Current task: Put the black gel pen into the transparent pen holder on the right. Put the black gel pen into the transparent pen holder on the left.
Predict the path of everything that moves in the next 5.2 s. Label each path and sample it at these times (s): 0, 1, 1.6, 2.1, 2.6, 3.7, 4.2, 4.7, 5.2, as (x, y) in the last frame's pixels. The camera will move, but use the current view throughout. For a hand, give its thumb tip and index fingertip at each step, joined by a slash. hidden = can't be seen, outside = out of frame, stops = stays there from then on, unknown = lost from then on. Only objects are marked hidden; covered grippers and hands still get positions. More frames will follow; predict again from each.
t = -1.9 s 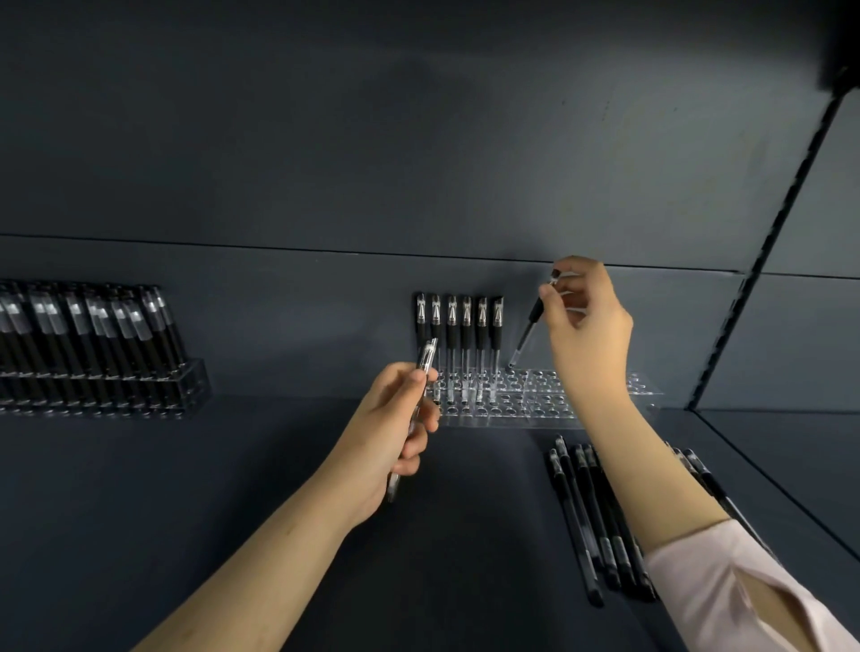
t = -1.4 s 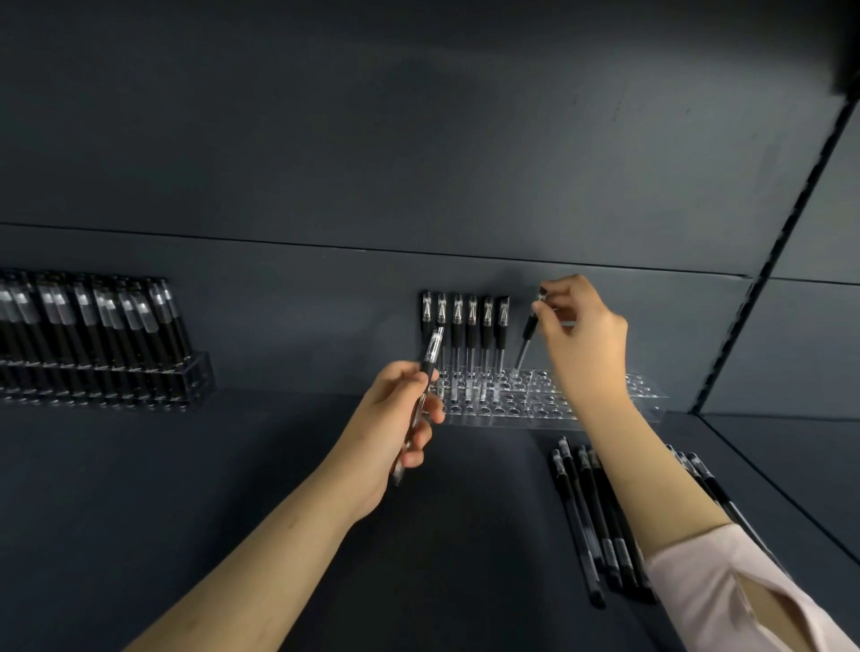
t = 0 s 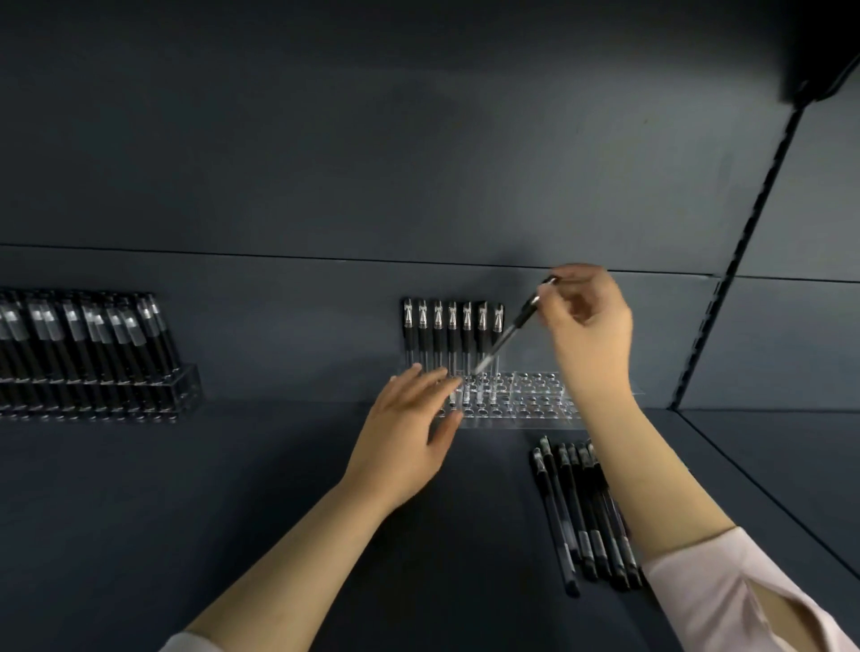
black gel pen: (515, 327) (512, 349) stops
black gel pen: hidden hidden hidden hidden hidden (590, 429) (572, 322) (539, 344) (531, 346)
bunch of black gel pens: hidden hidden (566, 509) (589, 506) (594, 508) (558, 448) (483, 423) (493, 414) (493, 410)
left hand: (460, 408)/(460, 367) (464, 426)/(459, 374) (526, 446)/(496, 424) (639, 488)/(536, 458) (621, 488)/(570, 466) (586, 413)/(586, 410) (505, 387)/(506, 388) (509, 396)/(512, 379) (513, 386)/(510, 375)
right hand: (546, 287)/(552, 277) (515, 318)/(517, 296) (608, 417)/(601, 405) (643, 442)/(626, 436) (639, 442)/(627, 445) (609, 375)/(603, 371) (603, 292)/(608, 267) (557, 312)/(547, 291) (553, 329)/(536, 291)

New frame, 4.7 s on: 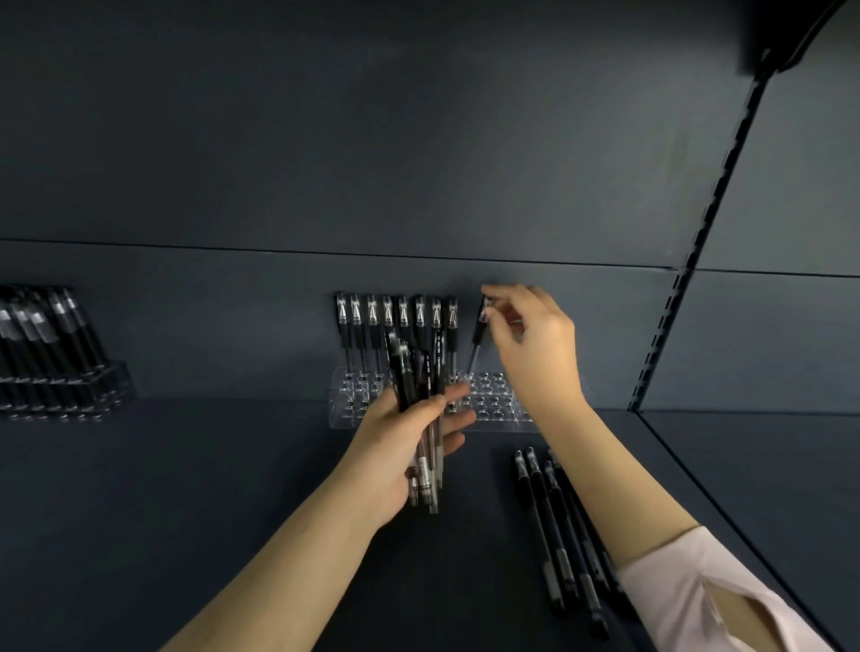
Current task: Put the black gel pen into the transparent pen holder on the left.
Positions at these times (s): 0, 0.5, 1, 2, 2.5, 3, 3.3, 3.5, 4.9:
black gel pen: hidden hidden (445, 402) (506, 334) (488, 341) (482, 349) stops
black gel pen: hidden hidden hidden hidden hidden hidden hidden (447, 403) (505, 340)
left hand: (441, 399)/(447, 380) (442, 389)/(444, 377) (444, 394)/(452, 388) (441, 405)/(454, 398) (441, 390)/(444, 389) (439, 391)/(442, 390) (439, 390)/(444, 392) (445, 391)/(454, 393) (441, 396)/(450, 398)
right hand: (496, 309)/(486, 286) (494, 327)/(476, 286) (464, 350)/(465, 332) (522, 305)/(532, 288) (502, 315)/(501, 289) (507, 332)/(496, 291) (486, 333)/(474, 315) (464, 345)/(461, 334) (521, 313)/(516, 291)

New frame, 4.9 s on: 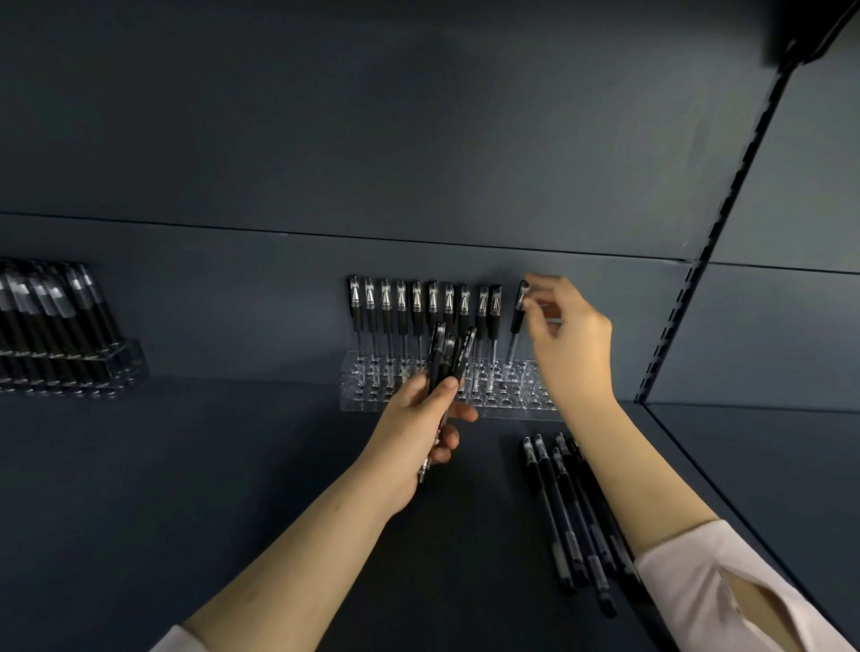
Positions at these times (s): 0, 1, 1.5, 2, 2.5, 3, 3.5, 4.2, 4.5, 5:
black gel pen: hidden (457, 379) (559, 317) (539, 322) (526, 327) (523, 338) stops
black gel pen: hidden hidden hidden hidden hidden hidden (550, 337) (566, 322) (541, 332) (539, 335)
bunch of black gel pens: (439, 398) (438, 387) (433, 390) (436, 387) (436, 384) (455, 384) hidden hidden hidden hidden
left hand: (452, 379)/(460, 382) (456, 374)/(464, 374) (445, 374)/(460, 372) (444, 370)/(462, 386) (445, 367)/(460, 389) (465, 369)/(485, 389) (500, 372)/(516, 382) (478, 379)/(484, 394) (472, 382)/(487, 385) (496, 379)/(508, 380)
right hand: (534, 299)/(529, 277) (478, 323)/(481, 307) (588, 283)/(608, 268) (551, 295)/(555, 276) (541, 307)/(534, 274) (508, 325)/(498, 317) (595, 301)/(605, 283) (596, 290)/(594, 273) (557, 319)/(551, 284) (520, 331)/(522, 312)

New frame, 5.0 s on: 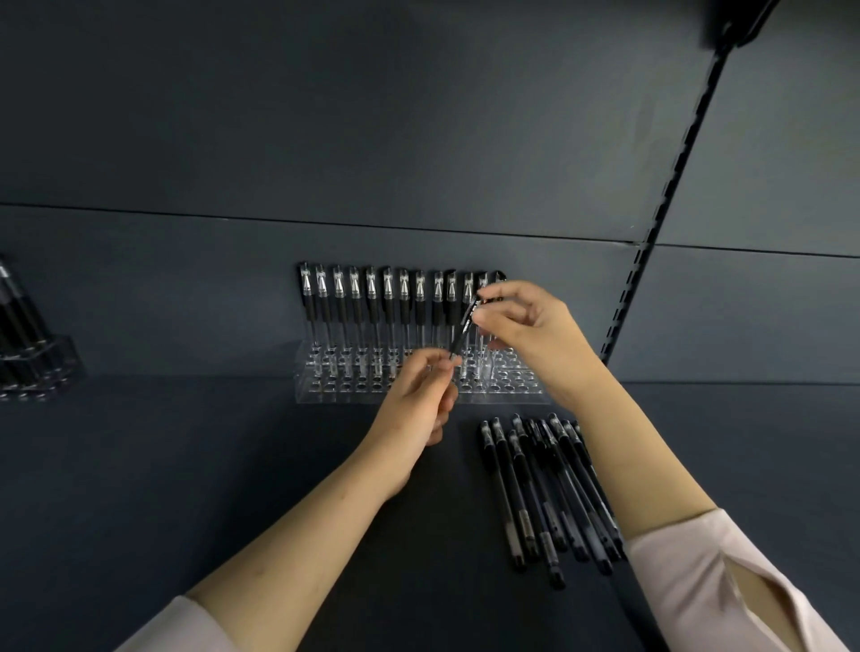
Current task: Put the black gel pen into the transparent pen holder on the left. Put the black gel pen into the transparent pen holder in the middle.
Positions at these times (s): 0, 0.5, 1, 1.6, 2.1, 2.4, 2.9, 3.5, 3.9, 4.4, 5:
black gel pen: (449, 362) (562, 297) (526, 307) (510, 322) stops
black gel pen: hidden hidden hidden hidden hidden hidden hidden hidden (510, 419) (565, 295) (532, 309)
bunch of black gel pens: (521, 492) (521, 492) (521, 492) (521, 492) (521, 492) (518, 479) (519, 467) (478, 472) (490, 434) (464, 409) (463, 415)
left hand: (452, 363)/(464, 364) (474, 404)/(468, 349) (471, 406)/(468, 351) (466, 404)/(466, 353) (568, 459)/(472, 436) (564, 468)/(468, 422) (535, 465)/(506, 459) (513, 464)/(474, 442) (519, 415)/(523, 419) (481, 382)/(486, 389) (485, 392)/(492, 390)
right hand: (474, 314)/(476, 296) (588, 266)/(608, 251) (544, 270)/(550, 259) (526, 312)/(527, 298) (575, 410)/(579, 420) (584, 406)/(578, 421) (586, 407)/(583, 425) (574, 397)/(563, 411) (552, 345)/(559, 341) (604, 249)/(613, 246) (553, 279)/(551, 261)

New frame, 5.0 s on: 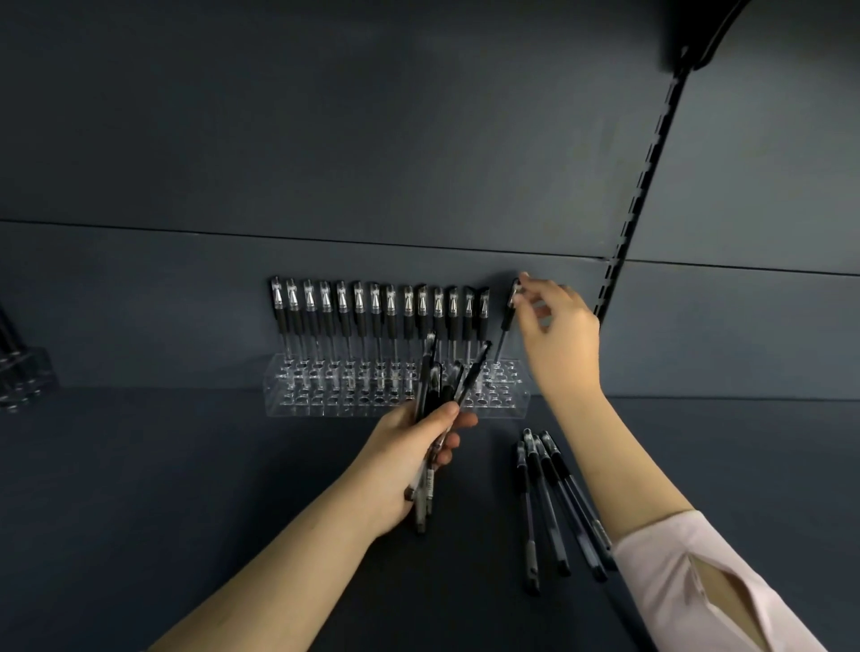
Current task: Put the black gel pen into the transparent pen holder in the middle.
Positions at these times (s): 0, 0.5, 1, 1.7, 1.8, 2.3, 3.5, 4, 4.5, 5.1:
black gel pen: hidden hidden (459, 386) (537, 323) (521, 333) (517, 341) (450, 341) stops
black gel pen: hidden hidden hidden hidden hidden hidden (276, 310) (261, 328) (259, 336) (259, 336)
black gel pen: hidden hidden hidden hidden hidden hidden (187, 374) (181, 364) (197, 367) (218, 365)
bunch of black gel pens: (431, 430) (428, 423) (424, 424) (422, 425) (421, 424) (421, 415) (212, 393) (204, 387) (222, 391) (234, 386)
left hand: (454, 407)/(461, 405) (451, 398)/(457, 394) (454, 396)/(461, 392) (438, 387)/(452, 400) (434, 386)/(453, 400) (437, 385)/(456, 387) (215, 368)/(229, 378) (203, 365)/(224, 370) (224, 369)/(240, 373) (229, 368)/(256, 379)
right hand: (523, 295)/(521, 277) (512, 308)/(516, 278) (470, 344)/(482, 319) (543, 305)/(555, 279) (533, 308)/(537, 283) (512, 310)/(506, 299) (316, 269)/(309, 264) (286, 293)/(279, 273) (278, 310)/(277, 276) (262, 318)/(264, 300)

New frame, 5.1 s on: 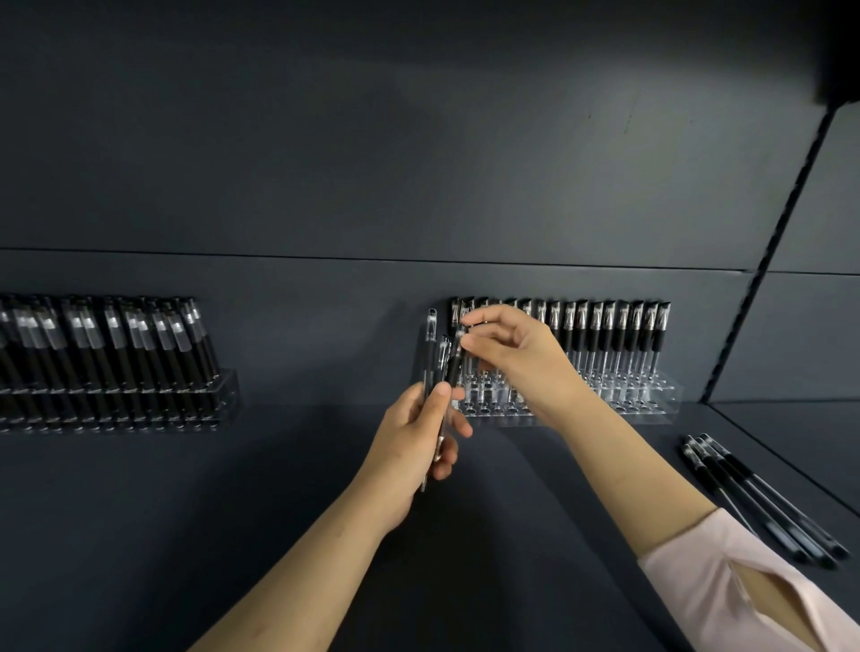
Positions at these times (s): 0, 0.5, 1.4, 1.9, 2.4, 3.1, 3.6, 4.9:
black gel pen: (450, 390) (510, 321) (473, 350) stops
black gel pen: hidden hidden (425, 381) (451, 367) (518, 317) (488, 345) hidden (485, 351)
black gel pen: (429, 379) (413, 386) (412, 374) (434, 371) (417, 384) (421, 387) (444, 372) (506, 346)
left hand: (443, 382)/(461, 391) (420, 381)/(438, 395) (422, 371)/(441, 378) (440, 377)/(457, 384) (421, 384)/(440, 390) (422, 388)/(435, 395) (440, 386)/(456, 386) (457, 373)/(458, 373)
right hand: (465, 335)/(465, 318) (546, 280)/(551, 268) (474, 323)/(465, 302) (462, 327)/(467, 322) (538, 291)/(544, 264) (502, 320)/(495, 291) (470, 326)/(471, 305) (512, 325)/(511, 288)

